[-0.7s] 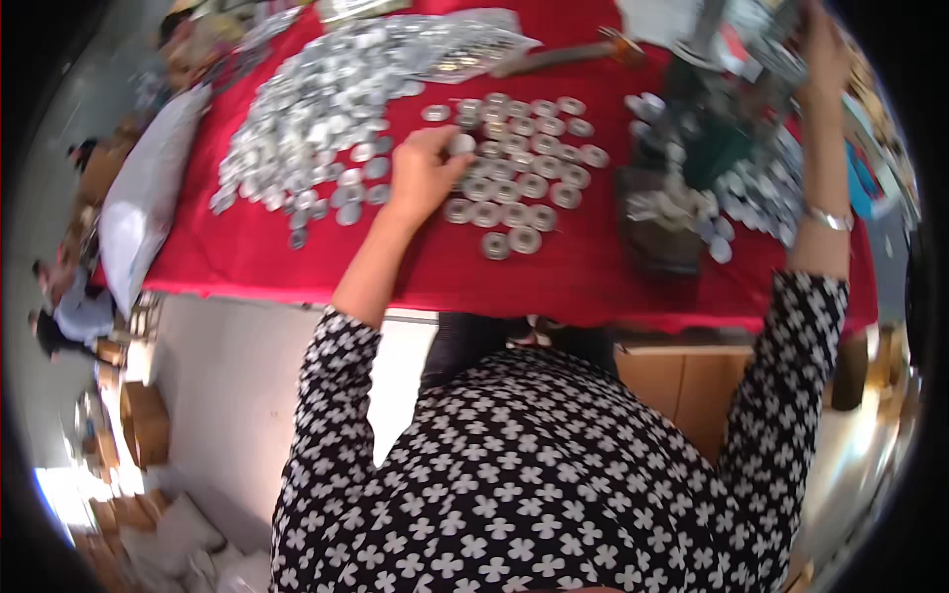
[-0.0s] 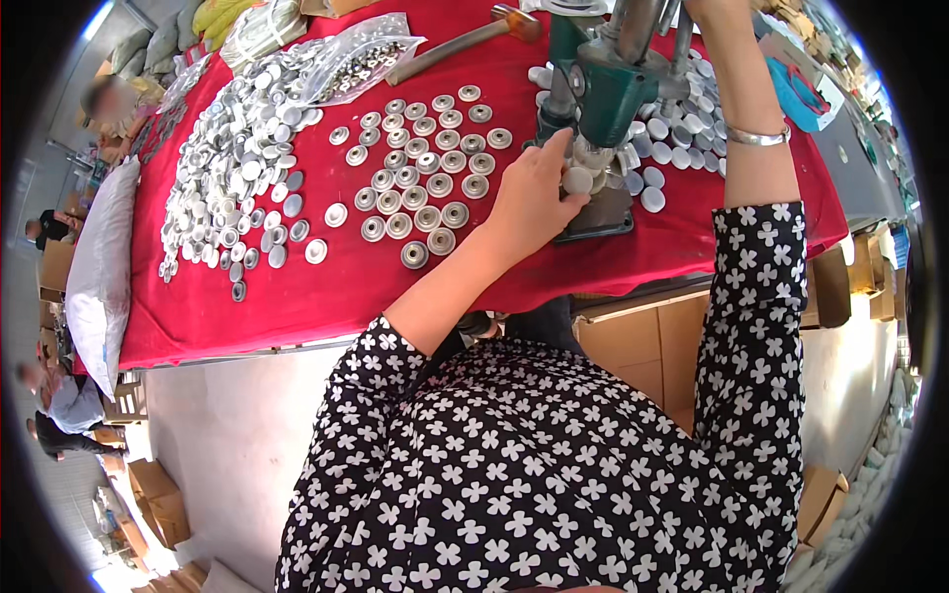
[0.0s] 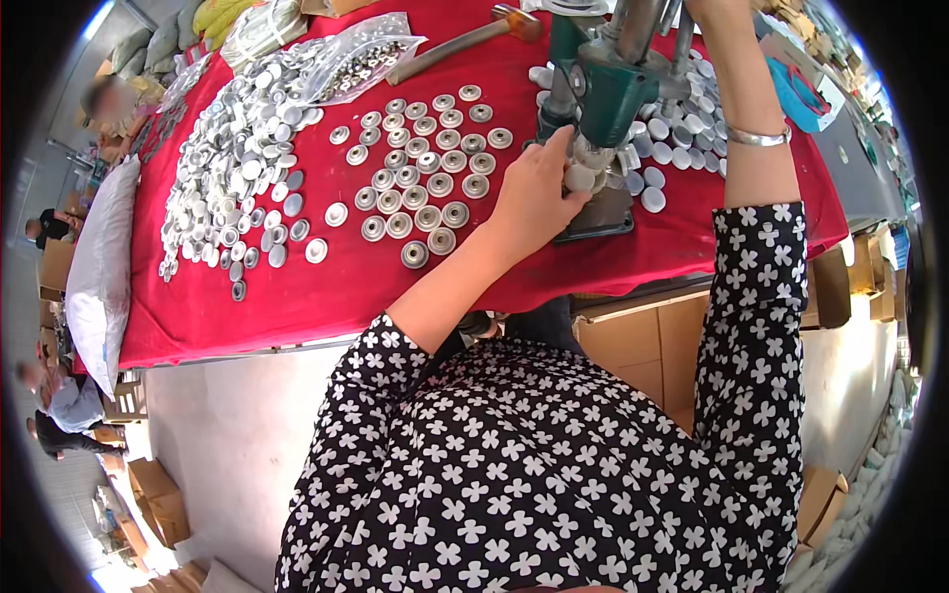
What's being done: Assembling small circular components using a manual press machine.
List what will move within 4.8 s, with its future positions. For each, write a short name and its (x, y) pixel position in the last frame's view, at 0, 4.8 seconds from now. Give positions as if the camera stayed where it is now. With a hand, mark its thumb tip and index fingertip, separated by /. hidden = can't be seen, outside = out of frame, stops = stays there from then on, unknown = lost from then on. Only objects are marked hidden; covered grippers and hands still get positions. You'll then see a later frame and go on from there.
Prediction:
left hand: (583, 195)/(573, 130) (502, 215)/(492, 176)

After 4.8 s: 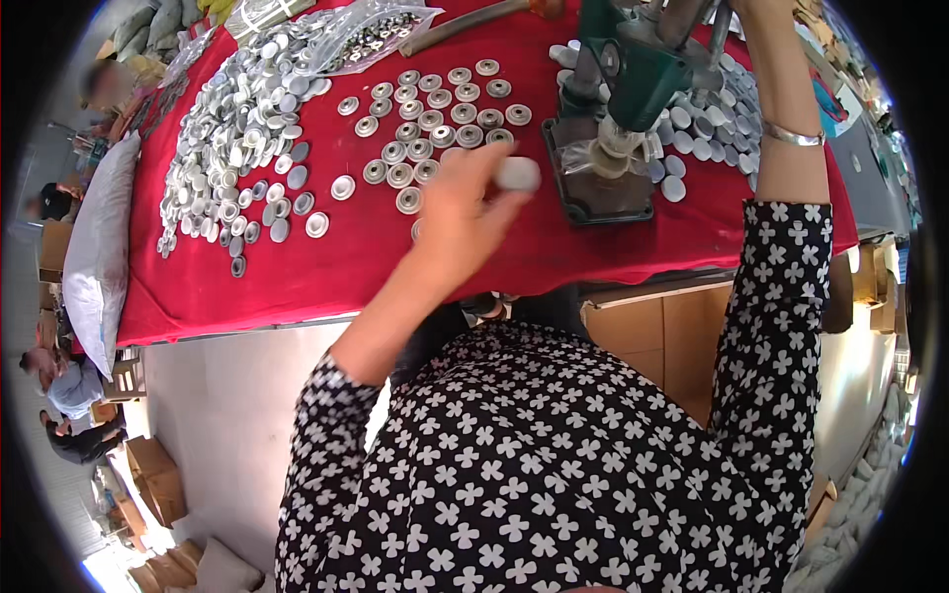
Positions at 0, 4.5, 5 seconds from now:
grey button cap: hidden (380, 220) (380, 165)
left hand: (519, 193)/(510, 152) (381, 230)/(379, 208) (382, 176)/(377, 158)

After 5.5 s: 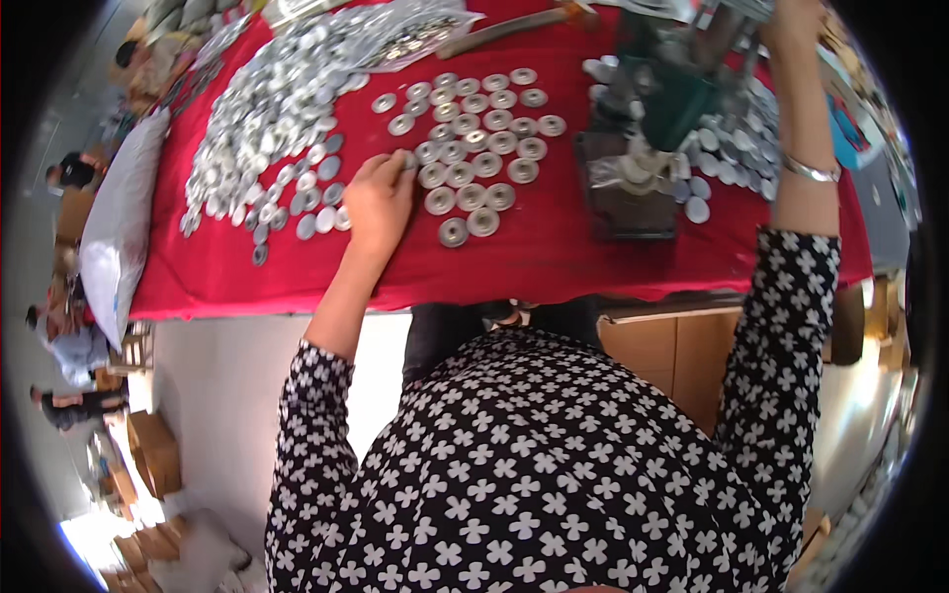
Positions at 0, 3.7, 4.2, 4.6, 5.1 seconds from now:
grey button cap: hidden (427, 203) (447, 195) (448, 188) (630, 178)
left hand: (413, 169)/(411, 152) (428, 219)/(425, 193) (454, 208)/(453, 187) (462, 203)/(457, 181) (632, 194)/(623, 125)

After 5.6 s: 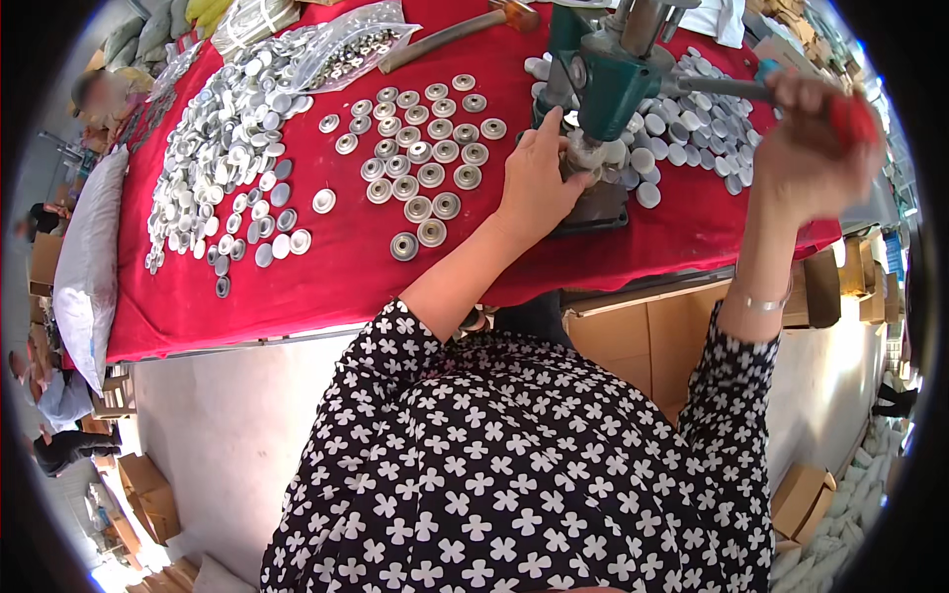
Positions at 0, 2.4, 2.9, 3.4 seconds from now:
press lever with red grip: (778, 96) hidden hidden (685, 14)
white button cap: hidden (350, 218) (408, 240) (410, 236)
left hand: (582, 177)/(554, 108) (349, 233)/(351, 215) (399, 255)/(398, 230) (417, 251)/(415, 229)

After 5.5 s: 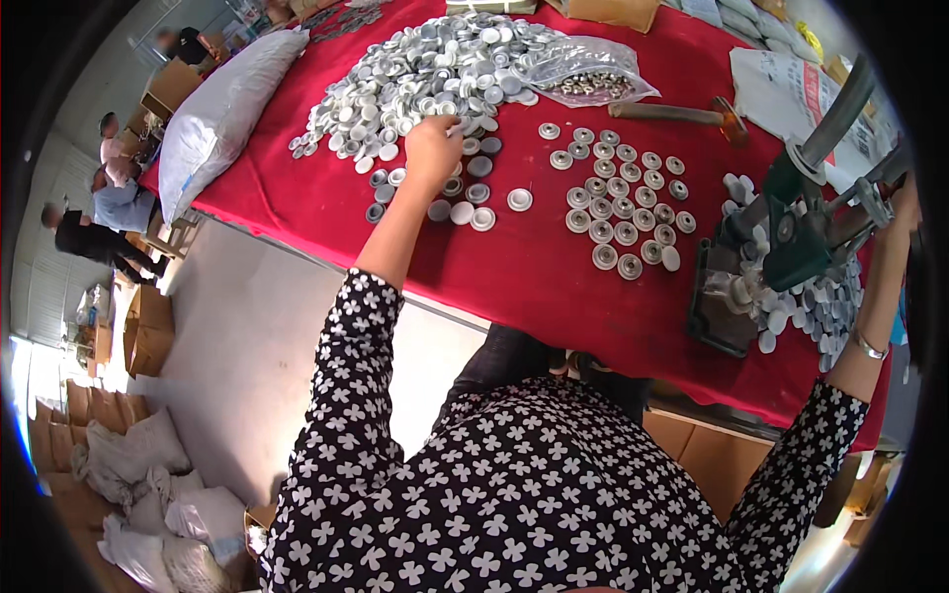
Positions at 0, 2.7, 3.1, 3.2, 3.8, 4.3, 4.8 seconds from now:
press lever with red grip: hidden hidden (872, 214) (861, 210) (855, 223) (884, 306) (883, 267)
grey button cap: hidden (600, 252) (601, 254) (595, 252) (727, 290) (733, 280) (735, 282)
left hand: (466, 131)/(464, 119) (594, 261)/(607, 237) (601, 266)/(615, 247) (596, 264)/(610, 245) (726, 301)/(736, 261) (725, 295)/(736, 254) (726, 295)/(731, 240)

